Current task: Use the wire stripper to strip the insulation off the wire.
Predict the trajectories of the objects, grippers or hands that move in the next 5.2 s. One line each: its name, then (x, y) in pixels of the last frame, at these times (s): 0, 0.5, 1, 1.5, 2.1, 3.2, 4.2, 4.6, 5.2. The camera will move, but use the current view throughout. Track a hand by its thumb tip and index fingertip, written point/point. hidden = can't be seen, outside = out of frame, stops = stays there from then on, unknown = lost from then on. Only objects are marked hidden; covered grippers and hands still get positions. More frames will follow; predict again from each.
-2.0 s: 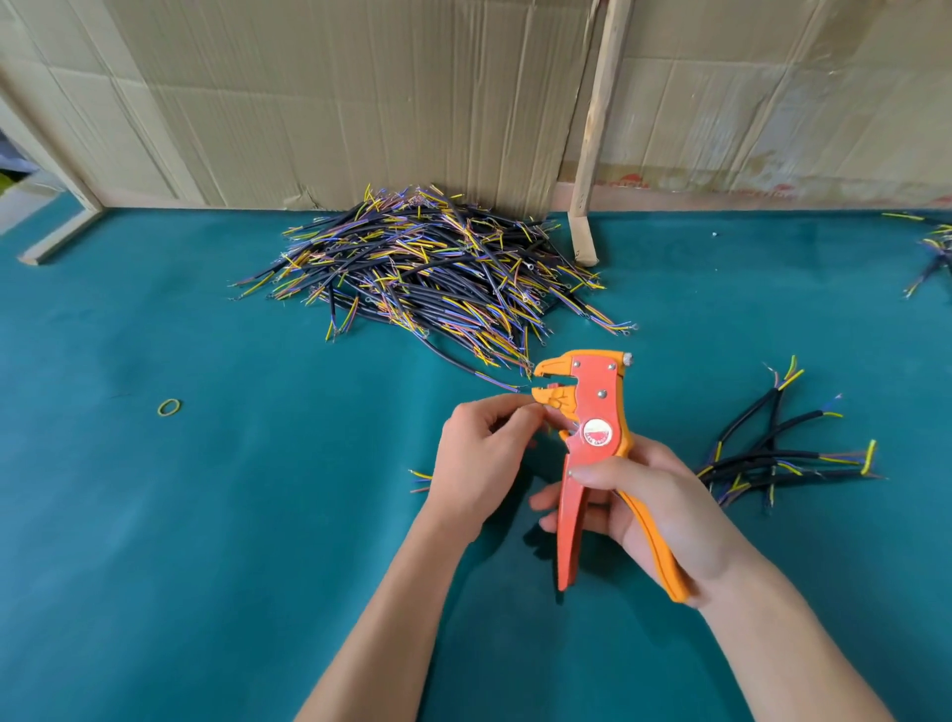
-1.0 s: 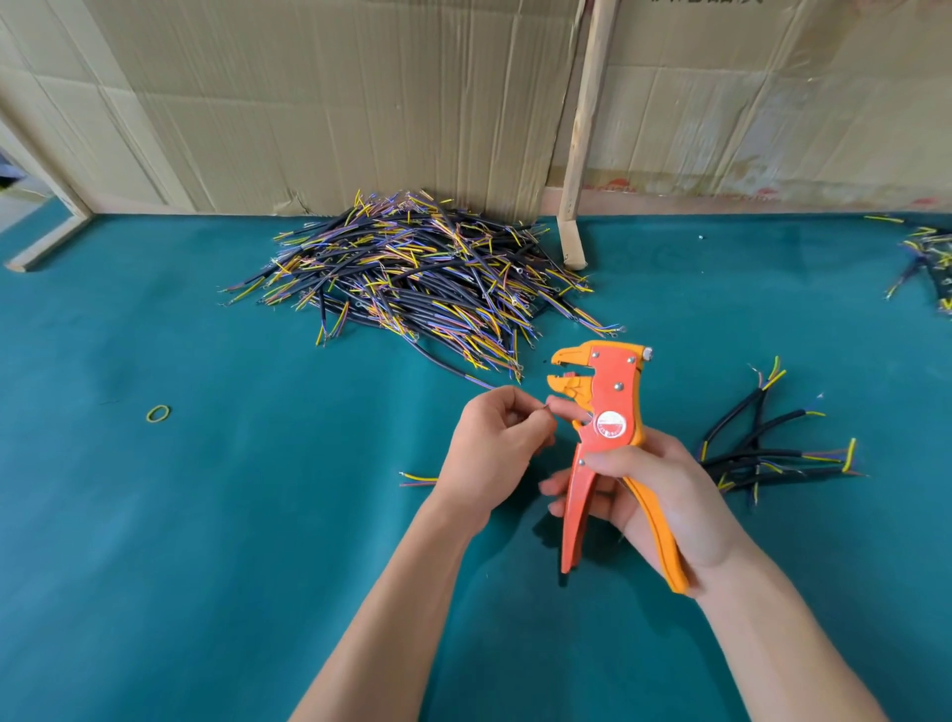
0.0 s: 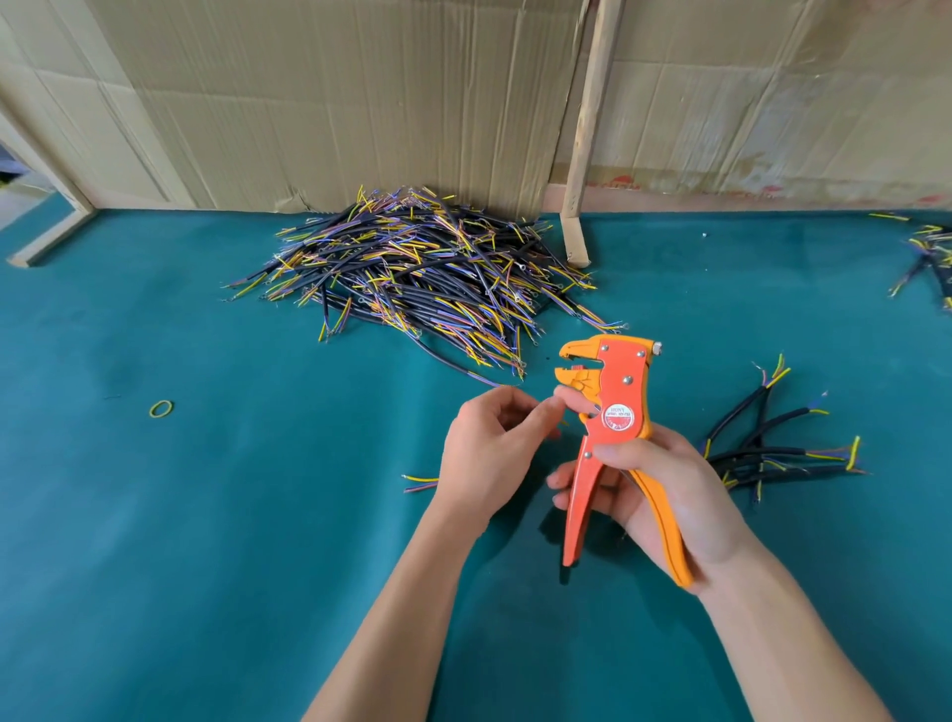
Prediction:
orange wire stripper: (617, 418) (620, 417) (618, 417) (626, 415) (612, 438) (619, 446) (629, 431) (663, 406) (657, 411)
short black cable with colored cores: (488, 447) (490, 445) (484, 443) (482, 440) (478, 447) (482, 458) (483, 457) (504, 464) (504, 462)
left hand: (559, 397)/(549, 426) (547, 415)/(542, 420) (541, 405)/(551, 407) (537, 410)/(537, 422) (532, 416)/(538, 425) (535, 424)/(542, 422) (532, 424)/(539, 426) (550, 448)/(556, 451) (555, 446)/(563, 450)
right hand: (594, 449)/(560, 399) (598, 451)/(559, 400) (593, 449)/(554, 400) (599, 451)/(561, 400) (588, 475)/(552, 444) (590, 474)/(561, 463) (593, 461)/(562, 445) (627, 440)/(601, 412) (623, 438)/(596, 424)

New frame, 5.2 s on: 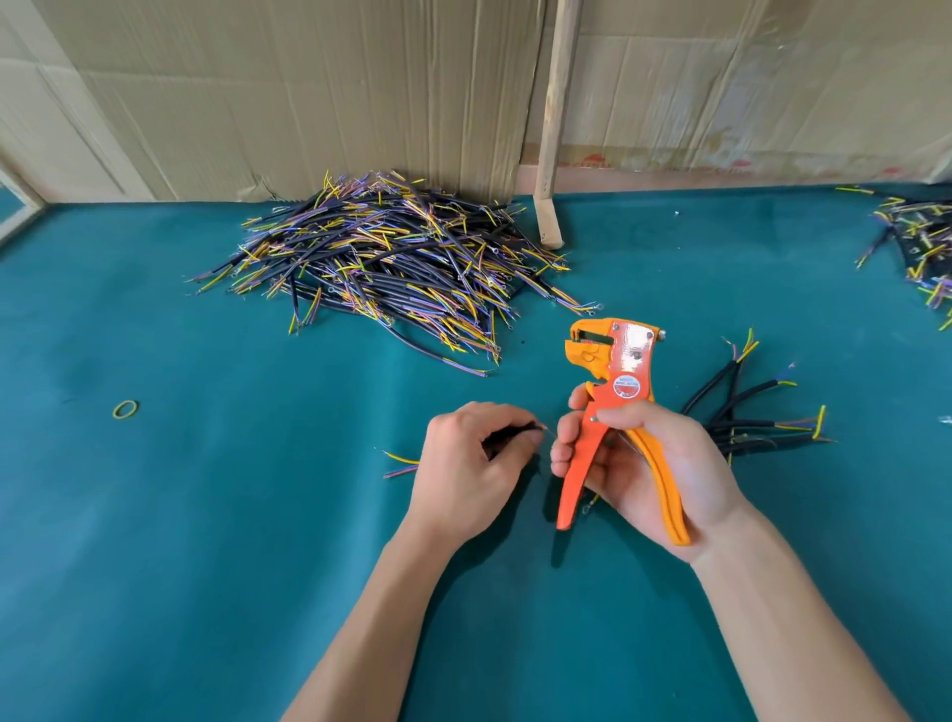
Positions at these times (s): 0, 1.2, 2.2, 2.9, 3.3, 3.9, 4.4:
orange wire stripper: (626, 389) (593, 391) (600, 393) (558, 422) (562, 421) stops
short black cable with colored cores: (479, 447) (452, 430) (432, 417) (432, 422) stops
left hand: (529, 428)/(537, 431) (500, 389)/(534, 398) (487, 384)/(490, 375) (491, 386)/(495, 376) stops
right hand: (593, 417)/(567, 404) (557, 425)/(535, 399) (565, 436)/(538, 408) (519, 452)/(496, 444) stops

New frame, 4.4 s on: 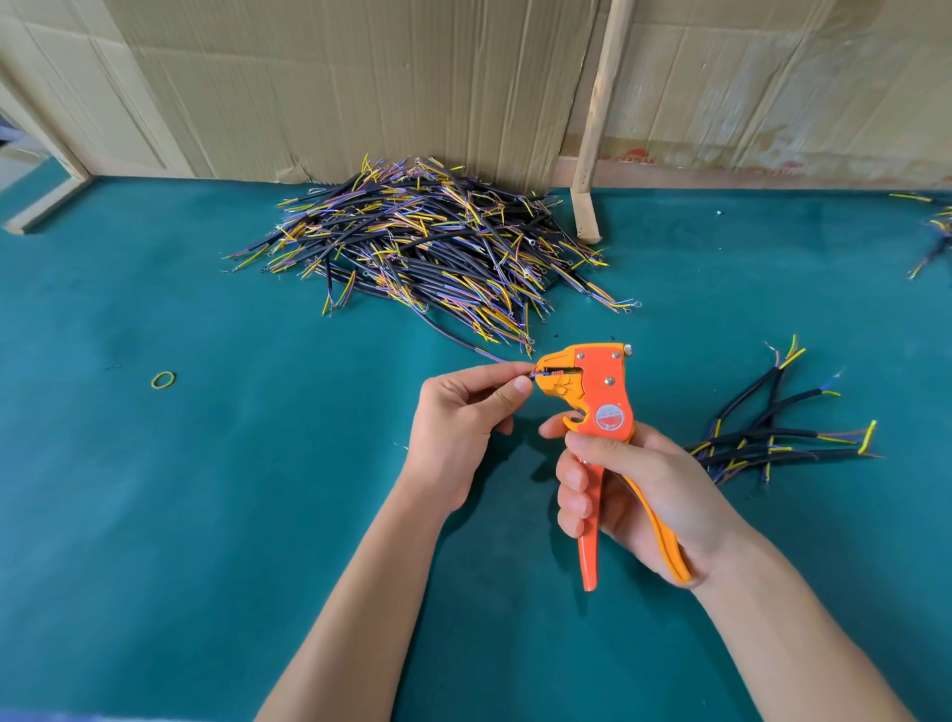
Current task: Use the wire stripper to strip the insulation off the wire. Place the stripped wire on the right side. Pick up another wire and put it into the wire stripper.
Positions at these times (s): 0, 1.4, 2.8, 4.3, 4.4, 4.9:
orange wire stripper: (610, 418) (741, 377) (710, 374) (713, 374) (714, 373) (683, 378)
short black cable with colored cores: (467, 414) (563, 387) (584, 464) stops
short black cable with colored cores: hidden hidden (614, 263) (530, 424) (527, 423) (517, 413)
left hand: (528, 380)/(535, 367) (652, 368)/(669, 378) (562, 243)/(573, 248) (576, 396)/(583, 402) (572, 393)/(581, 403) (563, 377)/(581, 380)
right hand: (560, 440)/(535, 437) (698, 399)/(634, 359) (668, 401)/(637, 366) (667, 396)/(645, 360) (666, 397)/(646, 360) (637, 403)/(626, 376)

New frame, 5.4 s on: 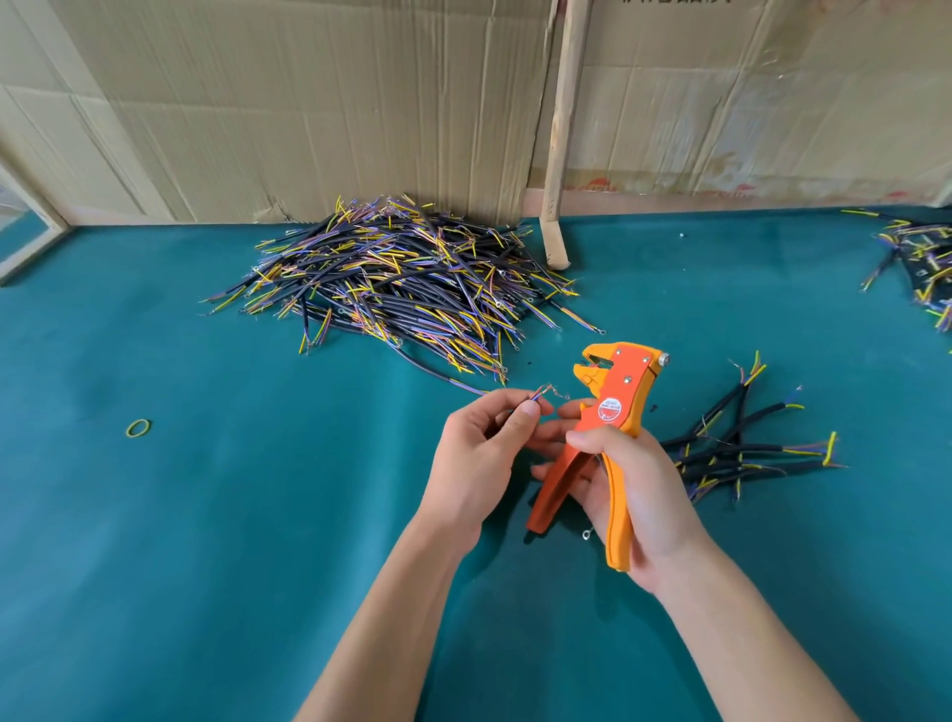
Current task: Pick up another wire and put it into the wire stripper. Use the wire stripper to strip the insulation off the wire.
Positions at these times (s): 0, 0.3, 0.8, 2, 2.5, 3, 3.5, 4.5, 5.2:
orange wire stripper: (610, 411) (623, 412) (663, 399) (664, 397) (669, 395) (628, 420) (612, 442) (622, 447) (618, 435)
left hand: (531, 405)/(548, 415) (538, 409)/(549, 421) (545, 414)/(555, 427) (553, 409)/(542, 440) (552, 428)/(563, 434) (527, 409)/(515, 439) (534, 423)/(535, 440) (534, 430)/(538, 444) (528, 424)/(530, 441)
right hand: (571, 438)/(553, 413) (586, 444)/(562, 408) (622, 422)/(601, 389) (630, 414)/(600, 385) (632, 411)/(604, 380) (588, 442)/(558, 424) (572, 473)/(534, 462) (580, 477)/(545, 472) (568, 459)/(535, 447)

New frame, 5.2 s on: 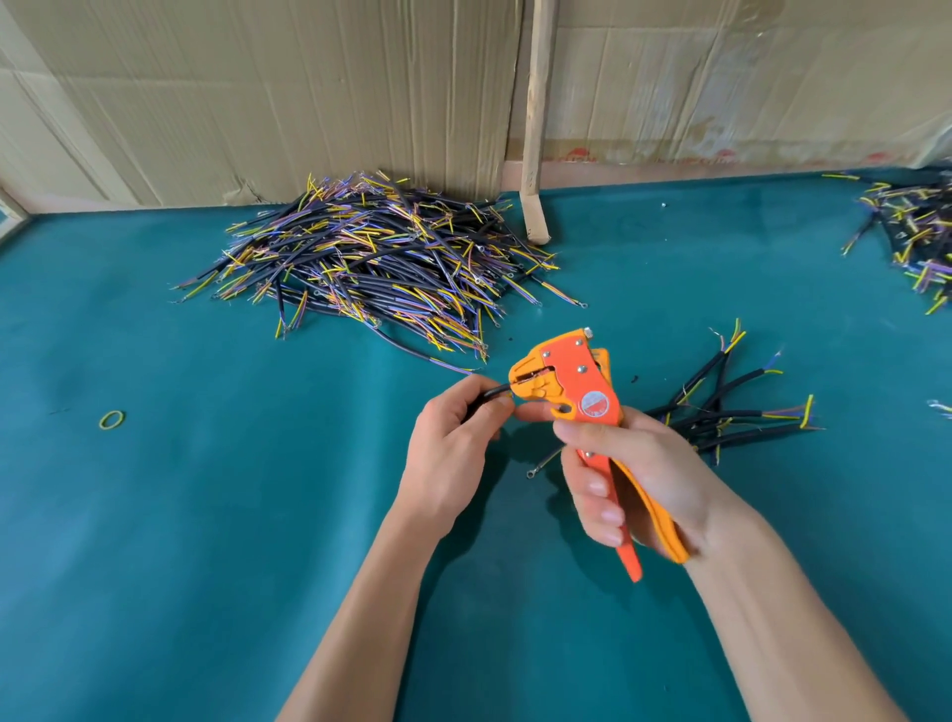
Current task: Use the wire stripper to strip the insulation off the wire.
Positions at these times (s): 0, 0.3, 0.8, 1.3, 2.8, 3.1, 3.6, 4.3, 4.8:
orange wire stripper: (595, 405) (643, 375) (639, 378) (629, 382) (650, 372) (633, 378) (623, 381) (621, 381) (608, 384)
short black cable with colored cores: (464, 417) (473, 422) (484, 435) (484, 438) (472, 426) (477, 424) (466, 429) (461, 429) (456, 431)
left hand: (507, 399)/(510, 416) (519, 402)/(515, 420) (531, 423)/(536, 438) (533, 429)/(537, 445) (527, 406)/(546, 408) (532, 400)/(548, 398) (521, 388)/(545, 386) (504, 348)/(522, 390) (519, 391)/(510, 399)
right hand: (545, 431)/(513, 421) (602, 396)/(565, 384) (602, 394)/(574, 384) (588, 398)/(572, 395) (617, 379)/(590, 375) (594, 392)/(573, 384) (581, 396)/(563, 386) (578, 399)/(565, 386) (569, 405)/(554, 387)

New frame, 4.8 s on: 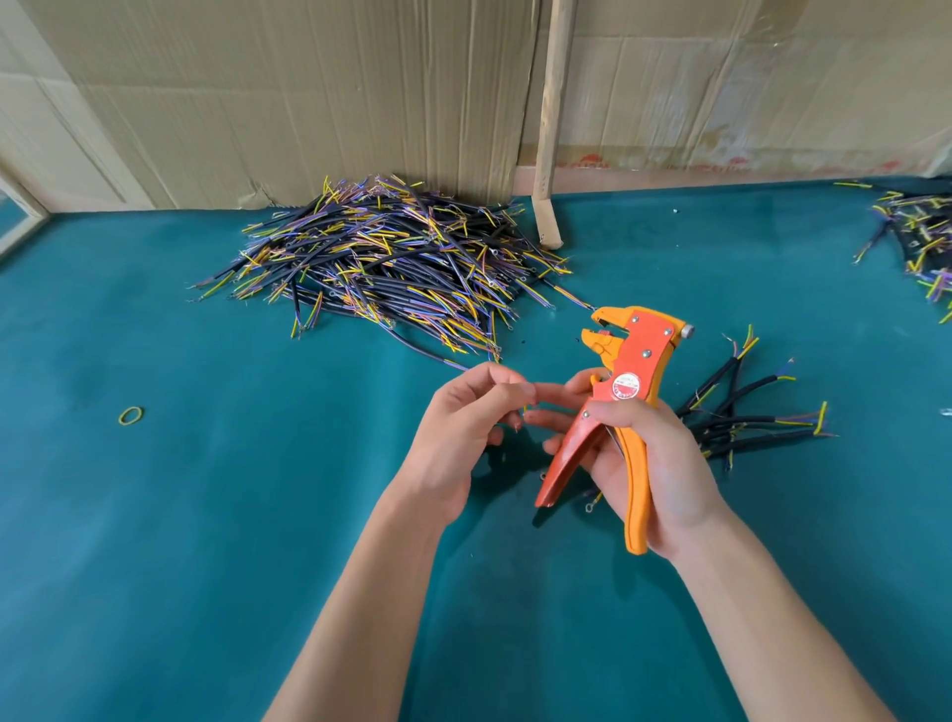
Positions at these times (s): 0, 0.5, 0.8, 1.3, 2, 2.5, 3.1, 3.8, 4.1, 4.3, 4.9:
orange wire stripper: (625, 387) (632, 385) (633, 386) (632, 386) (629, 386) (639, 383) (644, 384) (632, 385) (628, 386) (636, 384) (636, 385)
short black cable with colored cores: (473, 432) (474, 434) (473, 440) (476, 467) (466, 466) (468, 460) (469, 458) (471, 457) (467, 458) stops
left hand: (535, 393)/(526, 401) (527, 380)/(521, 393) (535, 386)/(524, 396) (539, 405)/(525, 413) (533, 440)/(533, 427) (533, 424)/(541, 419) (548, 434)/(542, 431) (536, 427)/(539, 431) (531, 434)/(534, 432) (534, 437)/(537, 430) (524, 401)/(530, 403)
right hand: (586, 407)/(569, 390) (591, 396)/(573, 388) (595, 400)/(574, 390) (595, 401)/(577, 392) (593, 393)/(571, 393) (603, 388)/(582, 390) (605, 393)/(586, 391) (594, 395)/(574, 395) (591, 394)/(568, 394) (599, 390)/(578, 392) (592, 405)/(568, 384)

